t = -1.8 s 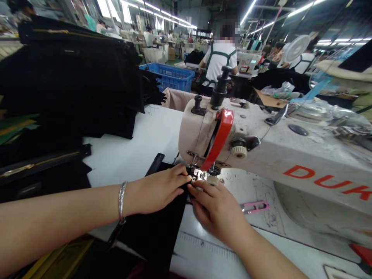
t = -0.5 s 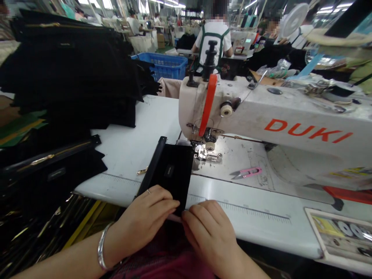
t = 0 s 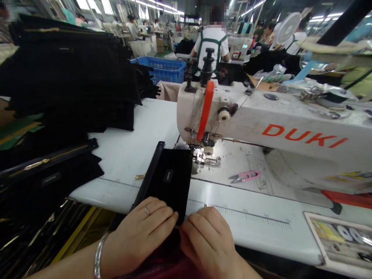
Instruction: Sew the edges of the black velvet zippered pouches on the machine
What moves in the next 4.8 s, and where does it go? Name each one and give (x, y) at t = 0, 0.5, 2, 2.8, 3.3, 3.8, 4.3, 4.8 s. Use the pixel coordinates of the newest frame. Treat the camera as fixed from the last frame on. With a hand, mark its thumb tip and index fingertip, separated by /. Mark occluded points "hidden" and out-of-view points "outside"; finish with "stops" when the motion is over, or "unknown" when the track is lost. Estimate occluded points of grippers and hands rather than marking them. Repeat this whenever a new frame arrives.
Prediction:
black velvet zippered pouch: (166, 186) (167, 184) (175, 137) (174, 132) (161, 173) (161, 160) (162, 159) (163, 149)
left hand: (167, 226)/(180, 220) (177, 221)/(183, 219) (187, 157)/(190, 159) (188, 151)/(191, 154) (183, 197)/(191, 180) (186, 180)/(192, 167) (186, 179)/(192, 174) (189, 166)/(193, 162)
right hand: (186, 229)/(181, 230) (185, 223)/(178, 222) (195, 174)/(189, 164) (195, 173)/(188, 168) (196, 175)/(190, 173) (203, 173)/(193, 168) (202, 178)/(191, 171) (202, 174)/(192, 162)

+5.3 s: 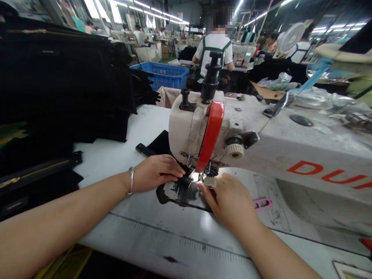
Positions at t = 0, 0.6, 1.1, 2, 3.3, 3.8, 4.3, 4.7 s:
black velvet zippered pouch: (161, 153) (158, 160) (159, 157) (159, 155) hidden hidden hidden hidden
black velvet zippered pouch: (26, 198) (26, 198) (26, 198) (26, 198) (26, 198) (34, 202) hidden hidden
left hand: (179, 179)/(185, 179) (186, 179)/(189, 180) (187, 176)/(189, 177) (187, 198)/(188, 174) outside (52, 174)/(43, 169) outside outside/(110, 273)
right hand: (203, 186)/(209, 192) (199, 189)/(191, 185) (199, 187)/(191, 180) (204, 186)/(194, 179) unknown

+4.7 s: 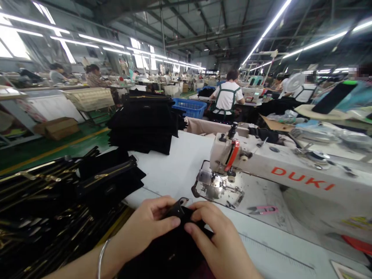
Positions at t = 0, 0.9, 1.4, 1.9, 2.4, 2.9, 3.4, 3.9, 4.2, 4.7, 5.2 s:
black velvet zippered pouch: (171, 246) (182, 250) (155, 236) (183, 175) (189, 178) stops
left hand: (181, 222)/(183, 214) (182, 218)/(180, 225) (186, 207)/(180, 213) (208, 173)/(206, 170) (204, 186)/(213, 182) (209, 184)/(215, 184) (210, 183)/(215, 183) (207, 204)/(215, 187) (202, 198)/(214, 191) (204, 192)/(215, 190) (205, 196)/(215, 194)
right hand: (193, 224)/(191, 227) (199, 228)/(201, 235) (197, 250)/(178, 245) (203, 194)/(202, 196) (212, 198)/(207, 195) (210, 199)/(205, 197) (211, 199)/(208, 202) (232, 206)/(217, 197) (232, 193)/(231, 191) (212, 208)/(211, 211) (212, 208)/(209, 208)

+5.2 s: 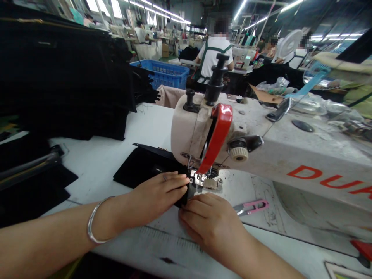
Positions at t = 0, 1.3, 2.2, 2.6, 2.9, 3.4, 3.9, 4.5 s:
black velvet zippered pouch: (151, 174) (156, 159) (144, 196) (149, 222) (157, 218) (156, 219) (156, 219) (157, 214)
left hand: (175, 198)/(189, 193) (180, 184)/(186, 185) (181, 180)/(188, 180) (176, 192)/(188, 182) (176, 235)/(190, 205) (152, 259)/(177, 240) (159, 277)/(173, 275) outside/(172, 276)
right hand: (183, 218)/(179, 218) (194, 200)/(186, 189) (194, 198)/(186, 187) (195, 200)/(187, 192) (196, 202)/(189, 204) (181, 272)/(178, 275) outside (177, 272)/(171, 274)

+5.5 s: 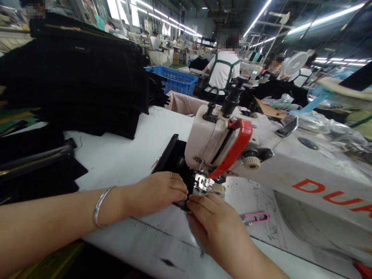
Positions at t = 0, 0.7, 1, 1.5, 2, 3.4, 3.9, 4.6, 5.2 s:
black velvet zippered pouch: (174, 169) (177, 153) (176, 152) (172, 154) (157, 198) (167, 157) (162, 164) (163, 158) (162, 158)
left hand: (182, 198)/(188, 202) (190, 176)/(193, 179) (190, 176)/(192, 179) (189, 176)/(187, 182) (172, 228)/(187, 209) (179, 185)/(186, 184) (186, 188)/(190, 189) (188, 180)/(192, 181) (188, 179)/(191, 180)
right hand: (193, 212)/(185, 206) (197, 202)/(189, 190) (196, 202)/(188, 191) (195, 203)/(188, 194) (198, 205)/(189, 195) (208, 191)/(211, 198) (199, 197)/(193, 195) (202, 191)/(195, 186) (201, 189)/(195, 187)

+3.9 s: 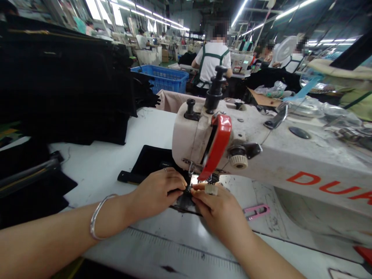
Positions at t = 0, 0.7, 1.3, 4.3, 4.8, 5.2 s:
black velvet zippered pouch: (24, 198) (24, 198) (24, 198) (59, 185) (3, 185) (10, 213)
left hand: (183, 189)/(187, 190) (185, 180)/(188, 181) (184, 180)/(188, 181) (71, 158)/(61, 159) outside unknown
right hand: (197, 197)/(190, 196) (199, 190)/(192, 186) (198, 188)/(192, 187) (279, 251)/(276, 230) (186, 239)/(183, 235) (187, 237)/(184, 232)

